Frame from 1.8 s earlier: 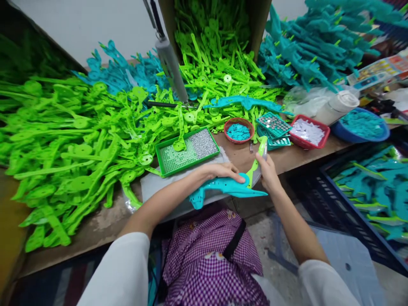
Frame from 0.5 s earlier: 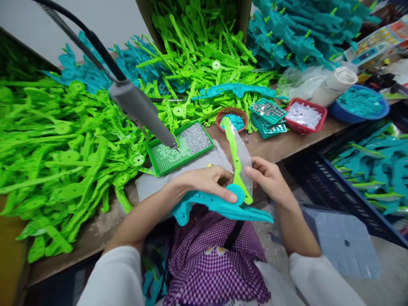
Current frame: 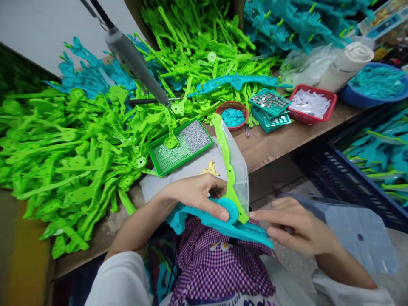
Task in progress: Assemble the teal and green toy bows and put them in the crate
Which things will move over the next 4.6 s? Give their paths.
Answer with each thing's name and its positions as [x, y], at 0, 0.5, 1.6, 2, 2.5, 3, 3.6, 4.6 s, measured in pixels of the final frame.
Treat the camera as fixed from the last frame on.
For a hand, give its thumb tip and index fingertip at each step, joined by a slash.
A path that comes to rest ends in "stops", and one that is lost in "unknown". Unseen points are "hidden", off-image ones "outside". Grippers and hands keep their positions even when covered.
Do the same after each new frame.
teal and green toy bow: [178, 216] [180, 217] [183, 212] [187, 211] [188, 198] [189, 197] [191, 194] hidden
grey electric screwdriver: [136, 66] [136, 66] [136, 66] [136, 66] [136, 66] [136, 66] [136, 66] [126, 133]
left hand: [229, 221]/[225, 209] [229, 224]/[226, 212] [234, 215]/[228, 206] [235, 210]/[225, 201] [234, 183]/[231, 182] [231, 176]/[230, 172] [229, 174]/[228, 168] unknown
right hand: [268, 232]/[250, 221] [267, 245]/[239, 228] [256, 234]/[238, 222] [266, 228]/[253, 216] [245, 153]/[243, 162] [238, 150]/[244, 159] [234, 150]/[242, 158] [137, 142]/[142, 128]

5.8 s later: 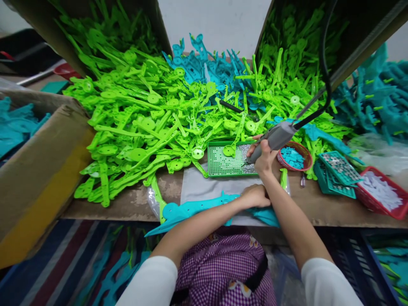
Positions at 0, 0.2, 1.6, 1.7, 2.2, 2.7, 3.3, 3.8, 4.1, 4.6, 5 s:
grey electric screwdriver: [273, 140] [326, 146] [339, 148] [359, 159] [353, 177] [368, 185] [361, 187] [374, 209] [336, 196] [328, 197] [272, 145]
left hand: [272, 204]/[270, 197] [275, 204]/[273, 203] [276, 204]/[272, 203] [276, 204]/[272, 203] [276, 203]/[272, 202] [279, 205]/[277, 195] [281, 200]/[278, 197] [277, 204]/[275, 200] [276, 204]/[274, 203] [276, 204]/[274, 202] [275, 204]/[271, 197]
right hand: [263, 139]/[255, 140] [313, 146]/[289, 145] [323, 146]/[298, 144] [344, 158]/[315, 155] [347, 176]/[321, 171] [361, 188]/[325, 179] [352, 191]/[314, 179] [361, 212]/[321, 190] [322, 203]/[296, 192] [320, 203]/[296, 193] [261, 143]/[252, 146]

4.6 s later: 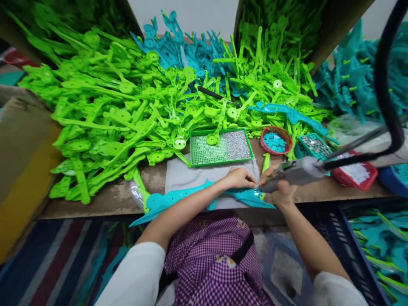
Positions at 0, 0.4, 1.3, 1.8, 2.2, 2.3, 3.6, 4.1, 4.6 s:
grey electric screwdriver: [295, 174] [245, 129] [257, 125] [333, 200] [322, 204] [320, 203] [337, 175] [237, 126] [237, 128]
left hand: [257, 187]/[256, 186] [256, 188]/[254, 181] [256, 188]/[255, 184] [260, 191]/[255, 186] [260, 191]/[255, 186] [260, 190]/[255, 187] [277, 201]/[282, 209] [198, 203]/[200, 189] [194, 200]/[198, 188]
right hand: [286, 180]/[270, 175] [234, 128]/[229, 132] [250, 126]/[239, 124] [326, 211]/[293, 191] [308, 215]/[286, 196] [306, 215]/[284, 197] [321, 180]/[300, 167] [229, 126]/[225, 131] [227, 127]/[222, 133]

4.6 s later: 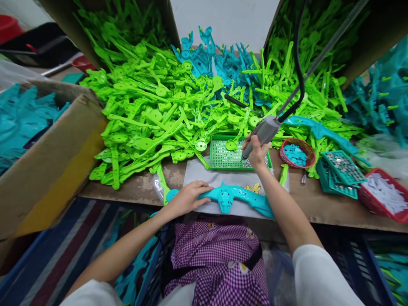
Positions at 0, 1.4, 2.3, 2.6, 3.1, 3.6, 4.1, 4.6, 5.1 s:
grey electric screwdriver: [262, 136] [288, 187] [239, 143] [238, 156] [236, 157] [236, 158] [245, 129] stops
left hand: [210, 200]/[214, 190] [211, 200]/[214, 188] [232, 171]/[229, 158] [230, 180]/[226, 163] [229, 182]/[223, 165] [231, 183]/[226, 169] [159, 199]/[153, 188] [163, 197]/[155, 189] [163, 202]/[157, 194]
right hand: [252, 135]/[246, 139] [275, 195]/[262, 191] [387, 184]/[391, 185] [380, 187]/[378, 188] [400, 184]/[403, 187] [386, 184]/[373, 189] [241, 191]/[241, 184] [252, 194]/[254, 189] [250, 198]/[254, 193]

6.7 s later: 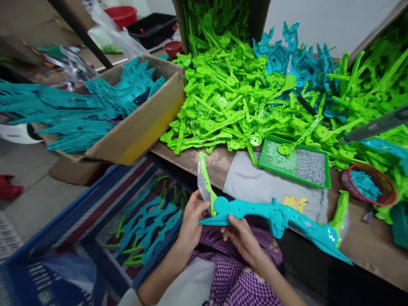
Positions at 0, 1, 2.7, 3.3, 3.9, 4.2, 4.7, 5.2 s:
teal and green toy bow: [277, 217] [271, 209] [276, 193] [274, 180] [269, 187] [272, 189] [273, 189] [269, 191]
left hand: [211, 200]/[207, 188] [205, 179]/[207, 173] [373, 254]/[354, 241] [287, 211]/[293, 196] [265, 195]/[273, 187] [263, 198]/[272, 191] [263, 196]/[271, 191] [262, 194]/[272, 189]

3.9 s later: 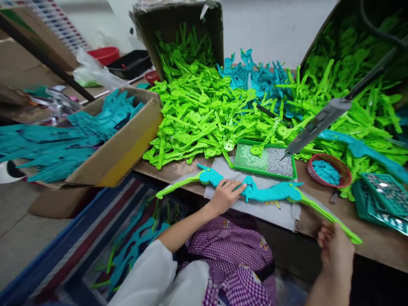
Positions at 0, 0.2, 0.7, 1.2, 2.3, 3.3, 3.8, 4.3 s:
teal and green toy bow: [249, 189] [250, 190] [251, 189] [248, 191] [249, 189] [247, 190] [248, 189] [267, 196]
small black-handled hammer: [268, 111] [268, 111] [268, 111] hidden [313, 257] [320, 240] [342, 253] hidden
right hand: [339, 227]/[330, 231] [334, 210]/[325, 215] [295, 134]/[292, 133] unknown

